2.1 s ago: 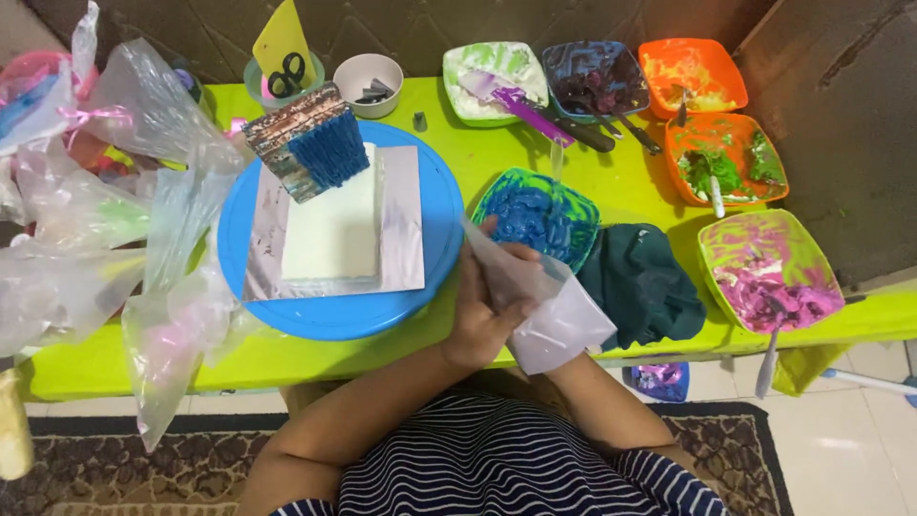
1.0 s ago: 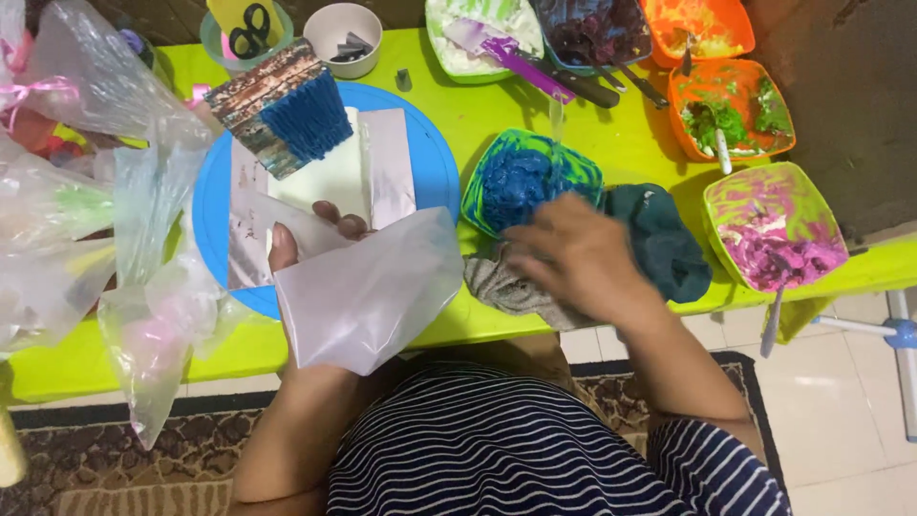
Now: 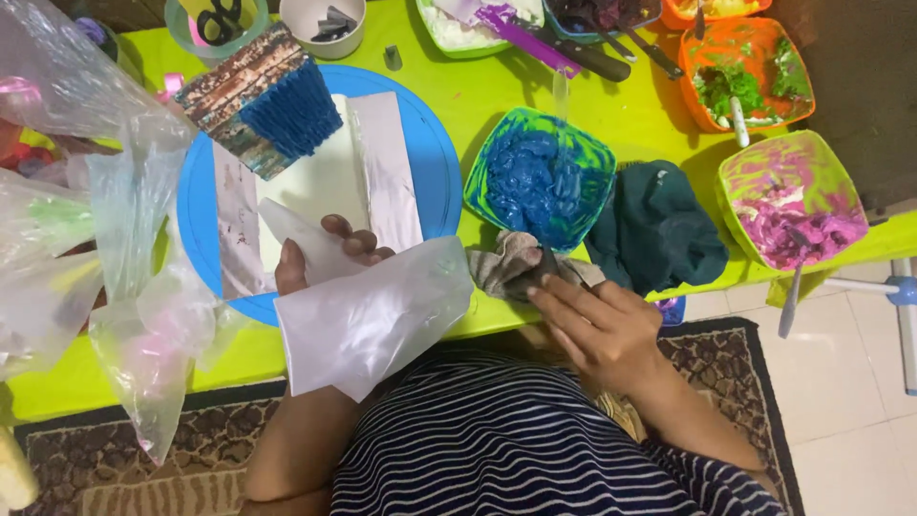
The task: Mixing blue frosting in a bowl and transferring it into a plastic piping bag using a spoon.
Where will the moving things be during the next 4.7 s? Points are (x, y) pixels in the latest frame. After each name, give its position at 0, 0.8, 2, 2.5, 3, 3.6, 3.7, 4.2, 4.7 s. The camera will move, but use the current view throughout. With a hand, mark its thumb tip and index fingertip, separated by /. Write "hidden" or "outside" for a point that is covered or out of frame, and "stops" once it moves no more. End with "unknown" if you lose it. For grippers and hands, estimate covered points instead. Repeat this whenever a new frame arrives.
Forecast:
translucent plastic piping bag: (365, 304) (373, 305) (381, 297) (383, 292) (392, 290) (409, 246) (407, 216) (400, 219) (422, 229)
metal spoon with blue frosting: hidden (551, 255) (563, 211) (560, 185) (574, 191) (588, 188) (601, 183) (616, 205) (616, 205)
grey-beige rag: (527, 269) (492, 252) (528, 295) stops
green bowl of blue frosting: (540, 179) (540, 179) (539, 177) (534, 187) (538, 186) (548, 183) (552, 182) (560, 187) (560, 187)
left hand: (289, 244)/(331, 230) (299, 248)/(339, 232) (311, 235)/(351, 219) (314, 231)/(351, 218) (328, 230)/(363, 218) (341, 194)/(382, 180) (333, 170)/(376, 150) (324, 171)/(371, 148) (312, 179)/(358, 158)
right hand: (545, 314)/(538, 289) (501, 319)/(483, 286) (585, 223)/(569, 202) (568, 196)/(571, 189) (577, 197)/(579, 196) (604, 195)/(606, 192) (613, 194)/(619, 189) (611, 261)/(610, 250) (565, 366)/(552, 358)

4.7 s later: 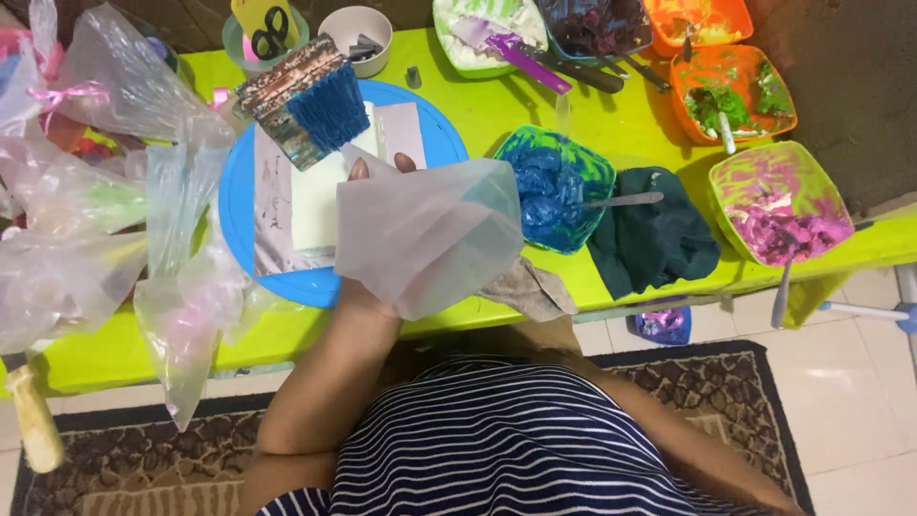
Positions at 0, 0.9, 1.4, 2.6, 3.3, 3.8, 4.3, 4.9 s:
translucent plastic piping bag: (426, 232) (421, 228) (420, 209) (459, 181) (486, 200) (503, 210) (484, 205) (439, 189)
metal spoon with blue frosting: (602, 204) (590, 210) (573, 213) (607, 192) (542, 199) (542, 217) (542, 231) (600, 218)
left hand: (328, 183)/(370, 166) (352, 171)/(399, 161) (356, 160)/(396, 148) (504, 188)/(507, 160) (482, 216)/(491, 152) (504, 217)/(509, 177) (495, 202)/(493, 172) (410, 173)/(421, 137)
right hand: (563, 382)/(551, 374) (619, 221)/(622, 204) (582, 224)/(594, 215) (656, 216)/(670, 186) (552, 216)/(564, 195) (565, 236)/(576, 221) (549, 248)/(569, 241) (624, 240)/(645, 235)

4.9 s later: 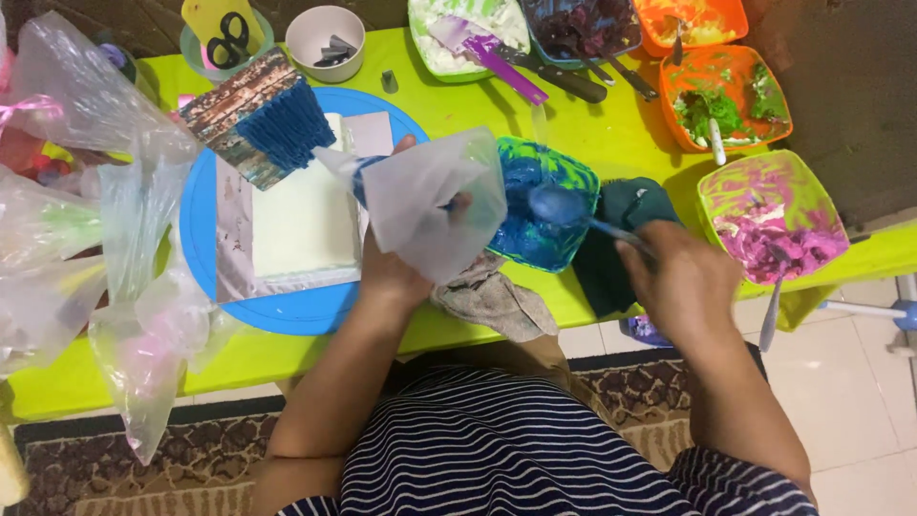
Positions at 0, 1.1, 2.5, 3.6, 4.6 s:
translucent plastic piping bag: (427, 198) (496, 253) (489, 266) (557, 242) (506, 239)
metal spoon with blue frosting: (595, 224) (575, 246) stops
left hand: (396, 182)/(407, 144) (493, 260)/(507, 233) (496, 258)/(536, 267) (447, 240)/(466, 203) (471, 261)/(468, 250)
right hand: (620, 244)/(641, 239) (520, 285)/(503, 267) (534, 298)/(537, 290) (586, 187)/(582, 213) (524, 230)/(532, 172)

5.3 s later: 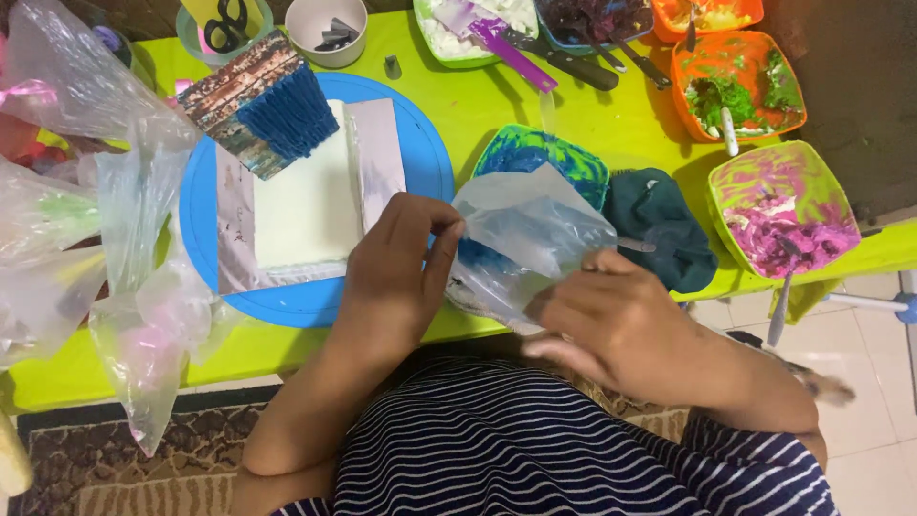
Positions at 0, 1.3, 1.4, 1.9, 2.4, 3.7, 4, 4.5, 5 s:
translucent plastic piping bag: (527, 247) (510, 216) (508, 214) (520, 290) (542, 308) (512, 306) (494, 308) (485, 346) (493, 323)
left hand: (458, 232)/(450, 222) (507, 287)/(508, 242) (504, 280)/(504, 234) (502, 298)/(505, 248) (503, 333)/(476, 182) (479, 317)/(456, 235) (467, 281)/(444, 204) (448, 249)/(429, 184) (463, 291)/(442, 215)
right hand: (536, 349)/(542, 320) (565, 281)/(548, 213) (550, 321)/(528, 275) (561, 355)/(547, 308) (544, 245)/(545, 227) (548, 230)/(538, 199) (555, 262)/(543, 216) (534, 309)/(502, 265) (560, 273)/(580, 256)

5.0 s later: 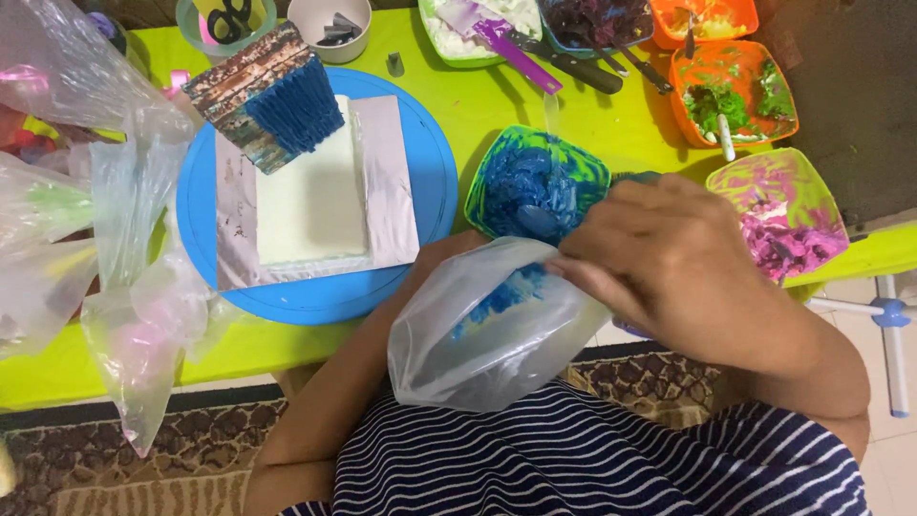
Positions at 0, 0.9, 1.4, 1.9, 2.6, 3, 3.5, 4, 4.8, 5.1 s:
translucent plastic piping bag: (494, 322) (389, 251) (433, 258) (431, 239) (453, 267) (476, 290) (481, 290) (480, 281) (484, 272) (484, 268)
metal spoon with blue frosting: (559, 232) (585, 197) (566, 183) (569, 192) (583, 186) (634, 150) (621, 158) (627, 152) (631, 145) (631, 140)
left hand: (463, 290)/(442, 213) (447, 284)/(443, 245) (408, 298)/(412, 270) (410, 301)/(420, 278) (456, 275)/(473, 259) (465, 265)/(485, 252) (470, 272)/(486, 254) (495, 287)/(499, 256) (496, 286)/(497, 244) (482, 273)/(492, 243)
right hand: (564, 273)/(584, 255) (612, 211)/(608, 201) (587, 194)/(583, 183) (577, 197)/(583, 190) (615, 195)/(612, 202) (691, 169)/(689, 178) (675, 173)/(673, 182) (681, 168)/(681, 178) (674, 179)/(680, 175) (679, 175)/(685, 170)

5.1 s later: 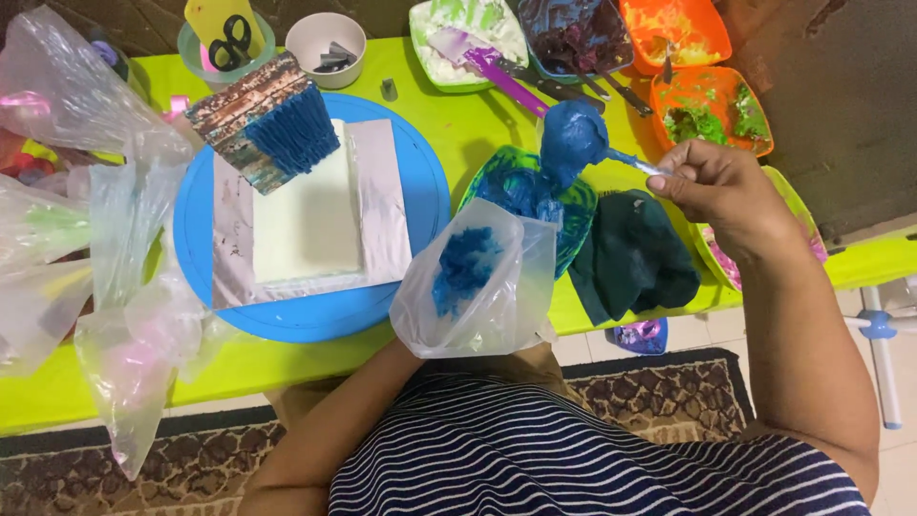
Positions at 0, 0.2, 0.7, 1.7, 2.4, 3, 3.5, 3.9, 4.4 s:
translucent plastic piping bag: (474, 280) (476, 277) (477, 279) (489, 284) (484, 314) (502, 301) (515, 313) stops
metal spoon with blue frosting: (610, 153) (614, 150) (623, 141) (546, 235) (531, 275) (551, 280) (554, 287) (538, 301) (537, 306)
left hand: (472, 284)/(482, 255) (486, 294)/(487, 257) (490, 294)/(490, 254) (492, 299)/(495, 251) (511, 318)/(524, 269) (532, 305)/(540, 257) (516, 327)/(528, 266) (513, 321)/(517, 258) (514, 324)/(509, 258)
right hand: (657, 187)/(663, 181) (659, 184)/(666, 180) (663, 179)/(670, 178) (641, 244)/(618, 235) (600, 304)/(567, 276) (606, 304)/(591, 282) (607, 305)/(594, 288) (596, 307)/(583, 305) (595, 317)/(597, 322)

